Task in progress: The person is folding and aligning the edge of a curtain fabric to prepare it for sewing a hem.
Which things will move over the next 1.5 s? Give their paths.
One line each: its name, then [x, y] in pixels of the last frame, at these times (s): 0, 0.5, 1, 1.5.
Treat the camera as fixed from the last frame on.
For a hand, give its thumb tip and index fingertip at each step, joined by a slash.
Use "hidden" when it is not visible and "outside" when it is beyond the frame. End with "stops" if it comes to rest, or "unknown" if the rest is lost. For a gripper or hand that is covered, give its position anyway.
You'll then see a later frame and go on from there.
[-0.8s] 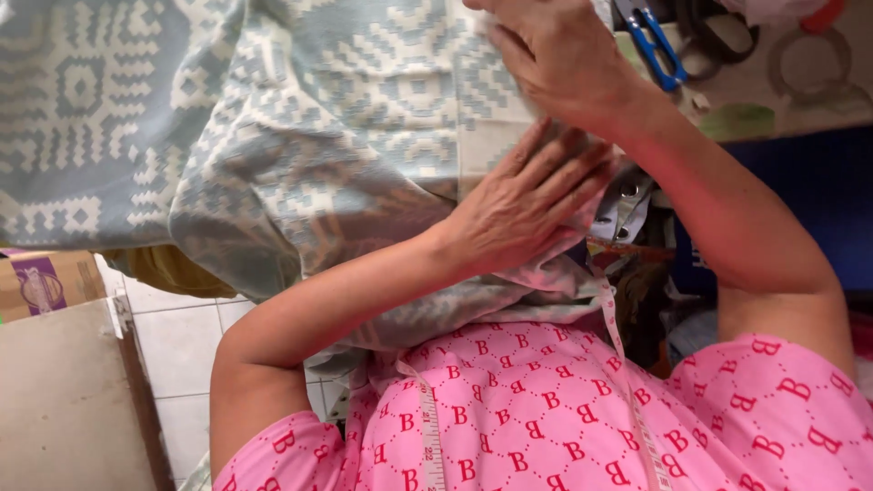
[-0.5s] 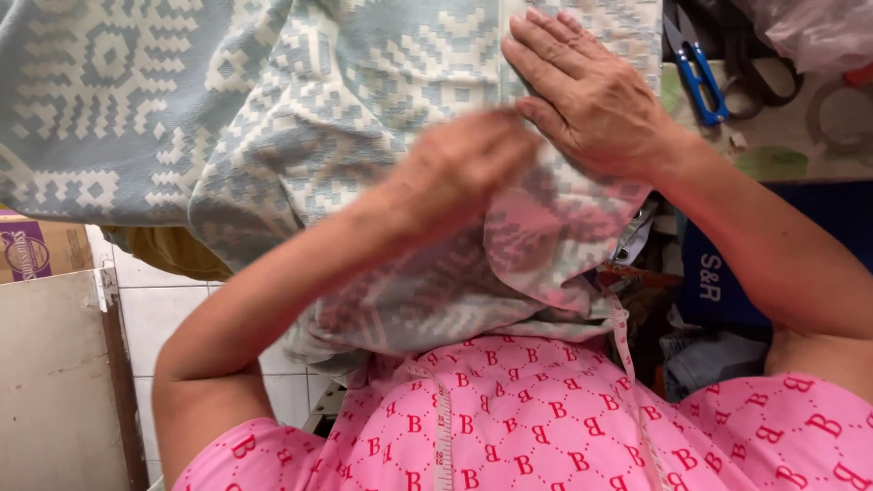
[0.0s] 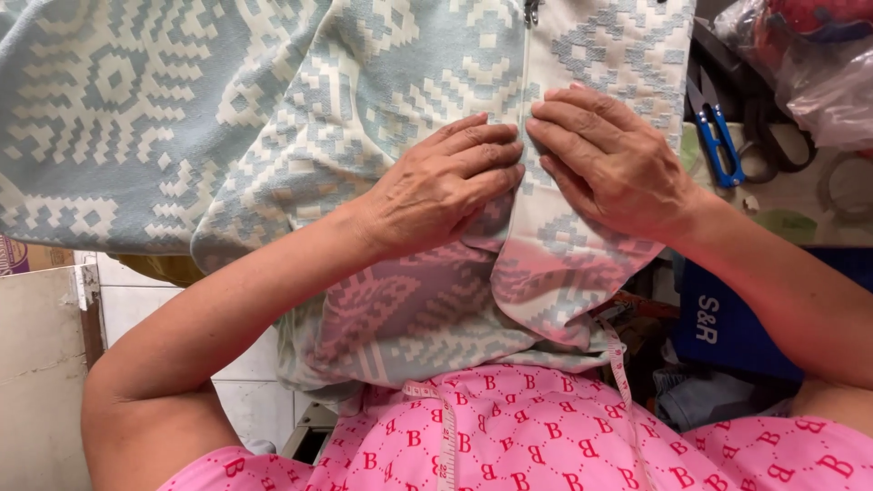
light blue and white patterned curtain fabric: [355, 170] [345, 147] [340, 117] [334, 90]
left hand: [505, 183]/[522, 170] [503, 152]/[523, 136] [509, 119]/[527, 96] [517, 78]/[526, 62]
right hand: [538, 155]/[528, 122] [542, 114]/[528, 88] [551, 69]/[535, 49] [563, 33]/[547, 12]

